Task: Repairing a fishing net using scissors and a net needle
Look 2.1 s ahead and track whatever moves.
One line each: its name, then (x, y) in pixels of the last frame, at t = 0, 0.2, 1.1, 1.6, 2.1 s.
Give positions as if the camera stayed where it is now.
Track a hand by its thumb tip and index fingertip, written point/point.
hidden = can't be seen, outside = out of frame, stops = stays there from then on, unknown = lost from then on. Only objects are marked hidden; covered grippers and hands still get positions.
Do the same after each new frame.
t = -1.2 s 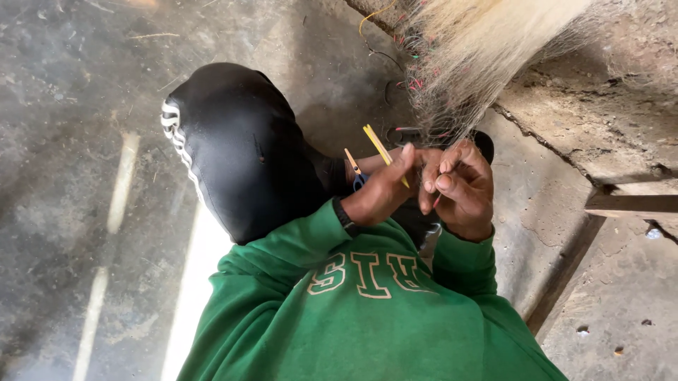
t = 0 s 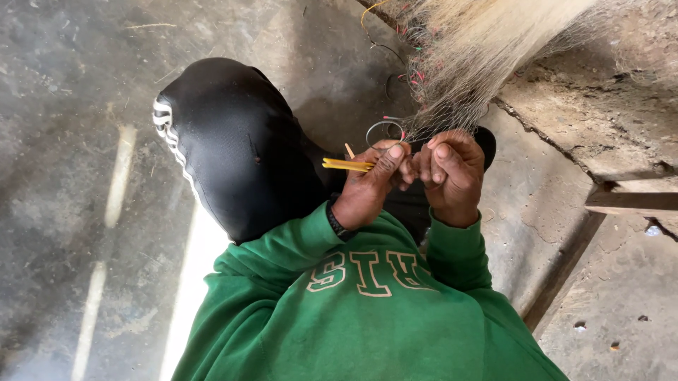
yellow net needle: (351, 165) (342, 149) (351, 154) stops
metal ring with red tie: (385, 137) (382, 125) (406, 157) (407, 157) (390, 148)
left hand: (398, 149)/(409, 150) (394, 130)/(410, 133) (387, 141)/(408, 170) (391, 139)/(417, 163) (364, 134)/(398, 152)
right hand: (437, 148)/(430, 143) (434, 150)/(429, 141) (447, 147)/(432, 136) (457, 144)/(432, 125) (453, 162)/(443, 127)

